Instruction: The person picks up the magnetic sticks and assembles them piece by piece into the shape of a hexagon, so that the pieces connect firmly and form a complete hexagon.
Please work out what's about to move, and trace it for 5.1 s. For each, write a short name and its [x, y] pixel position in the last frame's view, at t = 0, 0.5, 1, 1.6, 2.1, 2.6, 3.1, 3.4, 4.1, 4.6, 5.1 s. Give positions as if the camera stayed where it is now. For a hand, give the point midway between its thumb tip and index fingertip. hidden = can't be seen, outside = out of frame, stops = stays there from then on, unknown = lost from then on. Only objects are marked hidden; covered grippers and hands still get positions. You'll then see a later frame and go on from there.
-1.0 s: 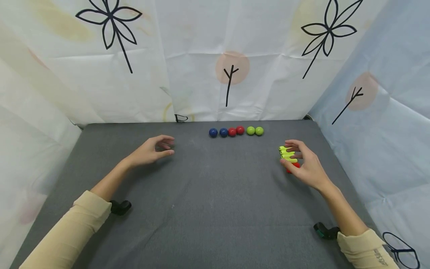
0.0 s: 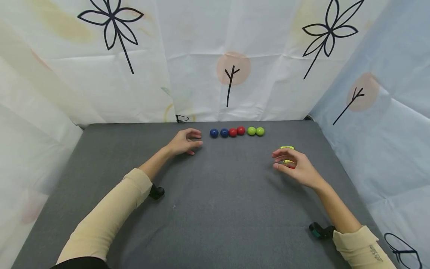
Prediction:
blue magnetic ball: [214, 133] [214, 133] [215, 133] [214, 134] [211, 147] [212, 175] [204, 193] stops
neon yellow magnetic stick: [287, 148] [287, 148] [287, 148] [287, 148] [287, 148] [287, 148] [285, 148] [285, 148] [276, 145] [252, 159] [226, 180]
left hand: [200, 138] [209, 134] [212, 131] [213, 133] [210, 147] [211, 175] [203, 194] stops
right hand: [274, 162] [286, 152] [290, 150] [292, 149] [292, 149] [294, 146] [289, 145] [288, 146] [281, 145] [256, 158] [230, 179]

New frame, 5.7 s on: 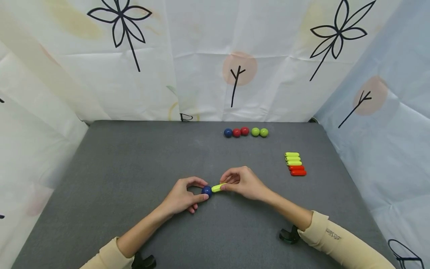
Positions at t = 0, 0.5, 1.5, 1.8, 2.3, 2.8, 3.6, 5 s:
blue magnetic ball: [228, 133] [228, 133] [228, 133] [228, 133] [227, 133] [226, 136] [227, 148] [225, 183]
left hand: [208, 192] [212, 189] [216, 188] [216, 188] [215, 188] [214, 189] [215, 189] [222, 185]
right hand: [219, 187] [220, 185] [228, 151] [230, 134] [227, 131] [225, 134] [227, 148] [226, 184]

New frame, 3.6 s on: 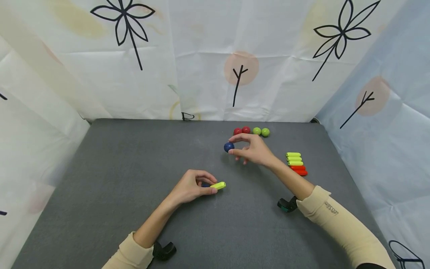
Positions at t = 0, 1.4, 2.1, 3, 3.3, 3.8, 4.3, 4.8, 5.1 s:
blue magnetic ball: [229, 147] [227, 183] [225, 181] stops
neon yellow magnetic stick: [294, 155] [294, 155] [294, 155] [294, 155] [292, 154] [287, 150] [262, 162] [240, 177] [234, 180]
left hand: [216, 188] [223, 185] stops
right hand: [228, 148] [228, 183] [238, 174] [295, 152] [295, 152] [291, 149] [265, 161] [243, 177] [236, 180]

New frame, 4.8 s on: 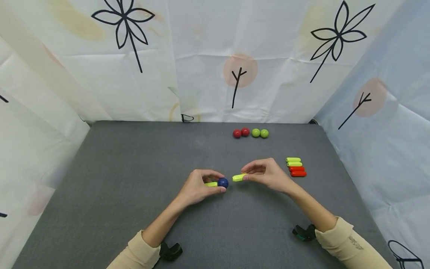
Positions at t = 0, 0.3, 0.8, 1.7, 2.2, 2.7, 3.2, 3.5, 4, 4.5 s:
blue magnetic ball: [223, 183] [221, 183] [219, 183] [214, 181] [214, 182] [214, 182] [214, 182] [214, 181] stops
red magnetic ball: [236, 134] [236, 134] [236, 134] [236, 134] [237, 133] [236, 138] [237, 142] [238, 153] [242, 174] [235, 177]
neon yellow magnetic stick: [239, 178] [233, 181] [231, 181] [228, 181] [228, 181] [228, 182] [228, 181] [227, 181] [226, 178] [222, 178]
right hand: [243, 177] [236, 181] [234, 180] [239, 141] [235, 132] [234, 136] [236, 142] [237, 153] [240, 176] [236, 179]

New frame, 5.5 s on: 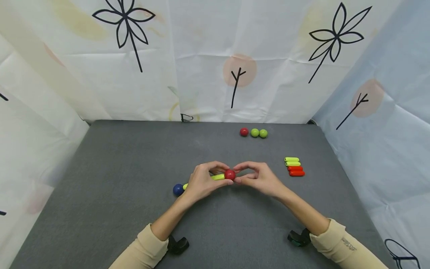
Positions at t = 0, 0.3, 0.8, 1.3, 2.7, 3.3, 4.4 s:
blue magnetic ball: [178, 190] [177, 191] [177, 190] [178, 190] [177, 190] [172, 190] [168, 190]
red magnetic ball: [230, 176] [230, 176] [230, 177] [230, 177] [229, 176] [222, 176] [219, 177]
neon yellow magnetic stick: [292, 159] [292, 159] [292, 159] [290, 158] [242, 175] [235, 175] [233, 178]
right hand: [237, 175] [256, 163] [290, 155] [294, 158] [244, 174] [236, 175] [245, 132]

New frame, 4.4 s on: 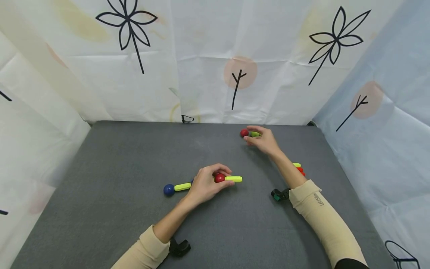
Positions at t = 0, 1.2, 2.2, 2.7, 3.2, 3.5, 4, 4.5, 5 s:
blue magnetic ball: [169, 191] [168, 190] [166, 190] [164, 190] [162, 192] stops
red magnetic ball: [244, 133] [245, 144] [244, 176] [242, 175] [240, 176] stops
neon yellow magnetic stick: [183, 187] [181, 187] [180, 186] [178, 186] [176, 189] stops
neon yellow magnetic stick: [296, 165] [296, 165] [296, 165] [296, 165] [296, 165] [296, 165] [296, 165] [292, 165] [283, 160]
right hand: [245, 133] [244, 145] [242, 179] [243, 176] [244, 177] [252, 174] [287, 158] [294, 163] [286, 159]

